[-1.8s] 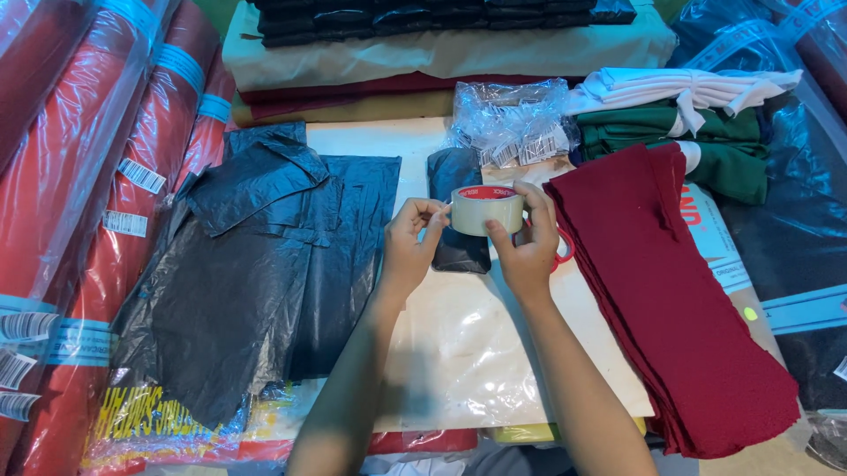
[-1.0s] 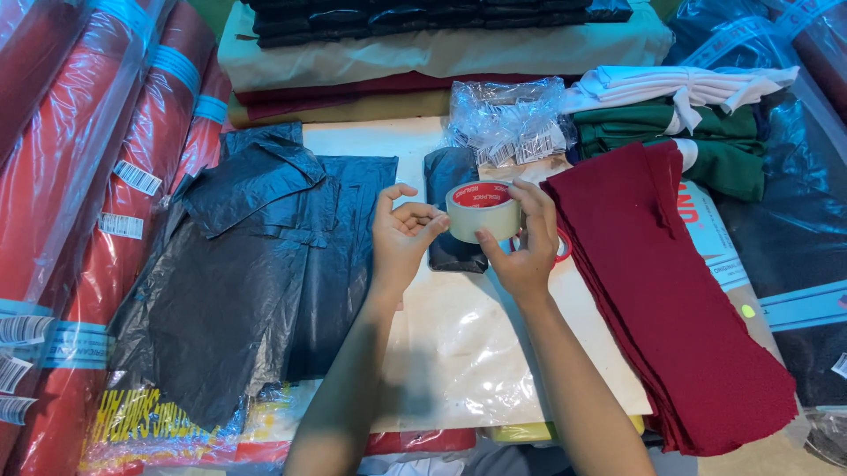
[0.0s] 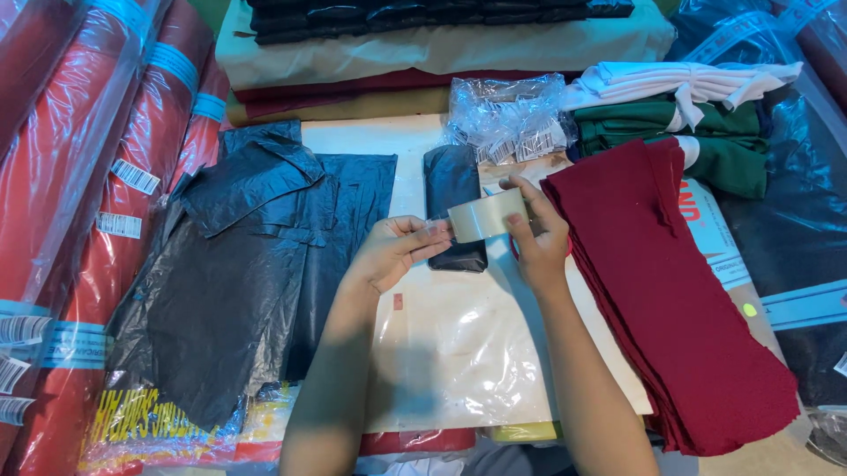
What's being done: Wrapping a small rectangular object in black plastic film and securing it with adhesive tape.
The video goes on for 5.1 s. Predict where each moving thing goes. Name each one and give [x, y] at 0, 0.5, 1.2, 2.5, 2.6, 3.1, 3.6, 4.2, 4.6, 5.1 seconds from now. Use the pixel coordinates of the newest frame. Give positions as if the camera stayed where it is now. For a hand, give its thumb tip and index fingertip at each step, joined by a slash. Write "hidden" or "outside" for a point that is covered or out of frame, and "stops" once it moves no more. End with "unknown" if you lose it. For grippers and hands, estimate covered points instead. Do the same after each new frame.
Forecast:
roll of clear adhesive tape: [491, 214] [495, 209] [428, 172] [427, 174] [430, 174] [440, 184] [405, 181] [411, 171] [329, 293] [329, 293]
red-handled scissors: [519, 241] [519, 241] [515, 227] [479, 262] [476, 262] [458, 245] [427, 225] [416, 192] [515, 220] [523, 209]
left hand: [433, 229]/[431, 233] [440, 224]/[442, 224] [398, 202]/[398, 203] [392, 202]/[390, 205] [394, 205]/[394, 207] [401, 210]/[401, 212] [376, 202]/[376, 204] [352, 202]/[355, 203] [406, 210]/[411, 203] [444, 219]/[461, 216]
right hand: [509, 214]/[509, 180] [520, 207]/[518, 173] [519, 246]/[526, 224] [485, 268]/[455, 262] [484, 266]/[454, 263] [461, 240]/[431, 231] [426, 215]/[423, 225] [413, 194]/[407, 190] [519, 232]/[521, 214] [465, 195]/[442, 242]

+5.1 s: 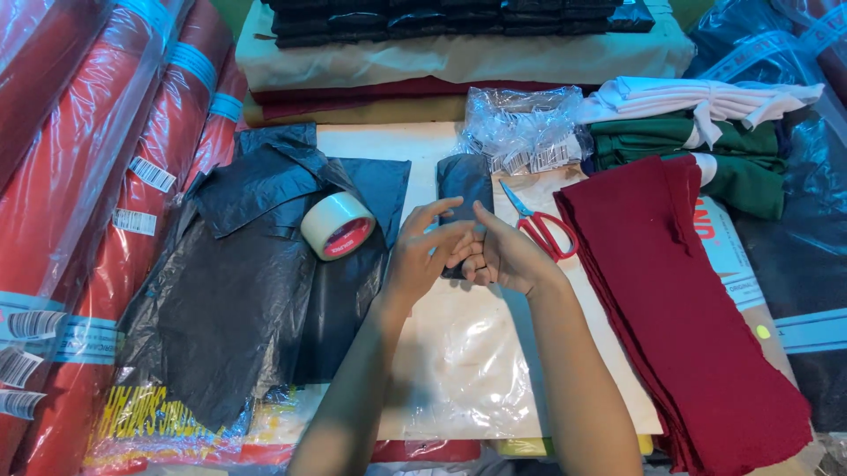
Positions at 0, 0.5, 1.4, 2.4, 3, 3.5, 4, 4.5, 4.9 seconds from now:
black plastic-wrapped rectangular package: [467, 209] [467, 209] [471, 204] [486, 255] [474, 244] [490, 268] stops
left hand: [458, 225]/[475, 223] [474, 242]/[485, 235] [484, 256]/[483, 234] [450, 211]/[444, 188] [453, 209]/[426, 184] [480, 236]/[451, 187] [460, 230]/[454, 207] [462, 228]/[453, 205] [456, 219]/[448, 211]
right hand: [479, 201]/[454, 248] [480, 229]/[479, 241] [555, 183]/[562, 171] [480, 234]/[524, 170] [476, 216]/[539, 165] [480, 219]/[538, 169] [482, 215]/[536, 172] [482, 212]/[535, 164] [481, 222]/[523, 165]

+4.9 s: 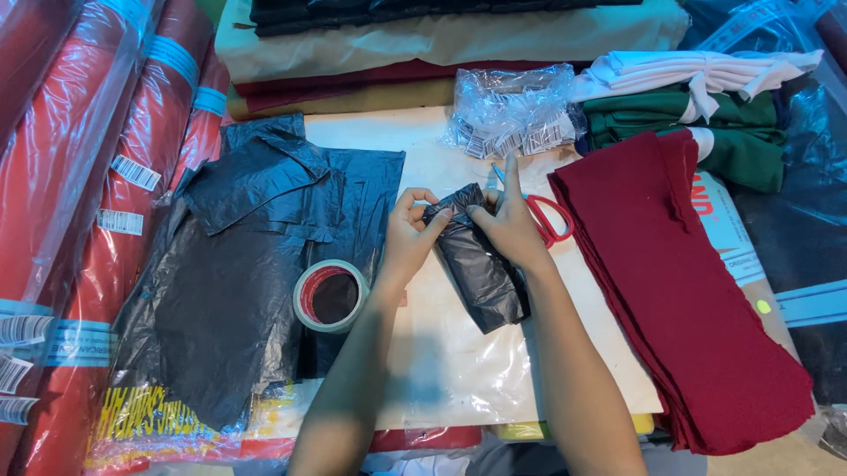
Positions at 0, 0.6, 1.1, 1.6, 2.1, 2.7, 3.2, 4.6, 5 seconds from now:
black plastic-wrapped rectangular package: [476, 258] [479, 261] [466, 242] [467, 239] [468, 241] [468, 240] [466, 240] [468, 239] [468, 248]
left hand: [446, 210]/[438, 201] [437, 217]/[455, 211] [424, 212]/[440, 195] [423, 210]/[439, 193] [421, 212]/[437, 196] [424, 212]/[439, 197] [437, 209]/[438, 195] [436, 214]/[438, 195] [439, 216]/[441, 197]
right hand: [471, 211]/[512, 152] [473, 194]/[495, 148] [449, 202]/[453, 193] [447, 206]/[444, 202] [448, 205]/[443, 202] [453, 205]/[449, 202] [454, 208]/[449, 205] [445, 219]/[467, 193] [450, 210]/[483, 172]

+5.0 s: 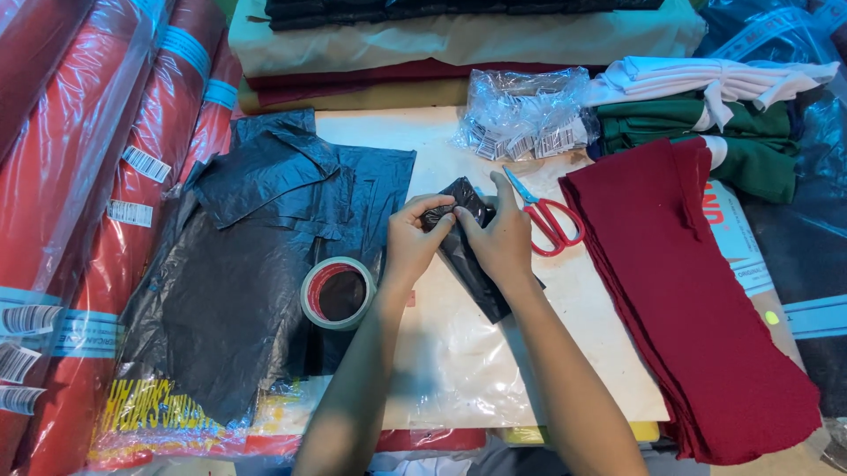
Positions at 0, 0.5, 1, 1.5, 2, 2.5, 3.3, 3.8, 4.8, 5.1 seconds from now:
black plastic-wrapped rectangular package: [476, 250] [476, 261] [479, 260] [483, 262] [483, 266] [483, 181] [510, 175] [459, 247] [468, 252] [475, 209]
left hand: [449, 218]/[451, 198] [450, 220]/[456, 202] [463, 230]/[461, 201] [468, 234]/[464, 199] [461, 221]/[463, 200] [434, 206]/[419, 188] [460, 214]/[460, 198] [439, 199]/[445, 221] [452, 204]/[452, 207] [481, 226]/[470, 201]
right hand: [460, 212]/[493, 175] [464, 219]/[483, 188] [468, 226]/[478, 192] [477, 223]/[487, 185] [479, 218]/[487, 189] [472, 253]/[458, 218] [509, 187]/[509, 173] [464, 200]/[468, 226] [478, 204]/[480, 213] [524, 192]/[514, 187]

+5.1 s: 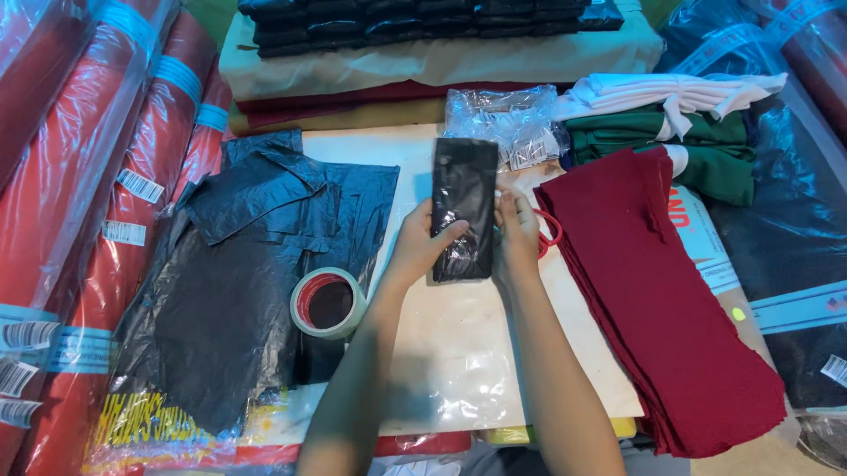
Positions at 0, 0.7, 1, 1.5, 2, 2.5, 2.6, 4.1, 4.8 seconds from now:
black plastic-wrapped rectangular package: [463, 210] [441, 186] [453, 183] [446, 172] [419, 185] [439, 222] [445, 226] [458, 251] [434, 193]
left hand: [469, 225]/[458, 203] [452, 225]/[418, 182] [457, 232]/[423, 181] [460, 228]/[438, 181] [413, 196]/[444, 186] [425, 202]/[425, 207] [428, 201]/[430, 207] [440, 207]/[441, 240] [440, 216]/[440, 201]
right hand: [507, 193]/[499, 188] [466, 225]/[463, 219] [472, 216]/[471, 219] [451, 226]/[464, 203] [466, 213]/[450, 231] [460, 214]/[463, 240] [464, 211]/[468, 241] [476, 207]/[477, 236] [485, 205]/[483, 195]

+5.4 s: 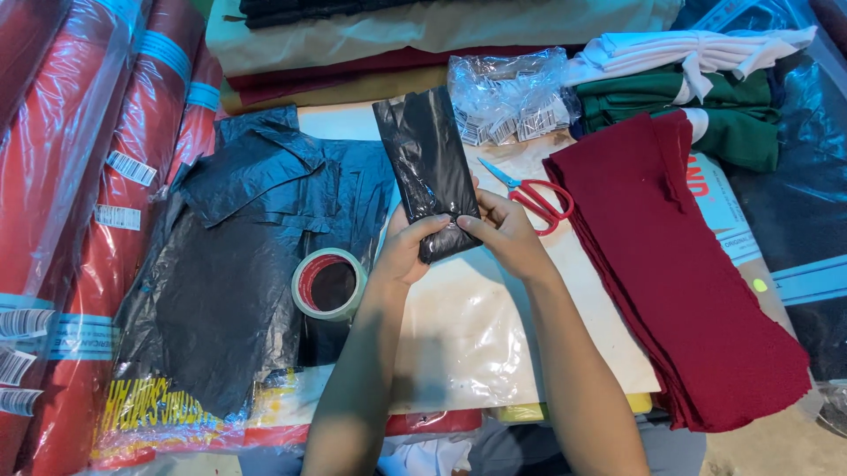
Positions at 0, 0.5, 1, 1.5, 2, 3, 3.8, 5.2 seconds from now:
black plastic-wrapped rectangular package: [429, 173] [430, 174] [488, 210] [468, 247] [458, 254] stops
left hand: [455, 213]/[445, 179] [452, 220]/[445, 186] [485, 237]/[490, 225] [440, 197]/[451, 211] [433, 209]/[418, 201] [437, 205]/[442, 196] [440, 213]/[441, 201] [445, 209]/[450, 171]
right hand: [460, 220]/[453, 205] [465, 229]/[453, 209] [506, 187]/[502, 194] [478, 198]/[480, 216] [479, 213]/[478, 209] [473, 213]/[471, 206] [478, 215]/[486, 182] [474, 212]/[473, 184]

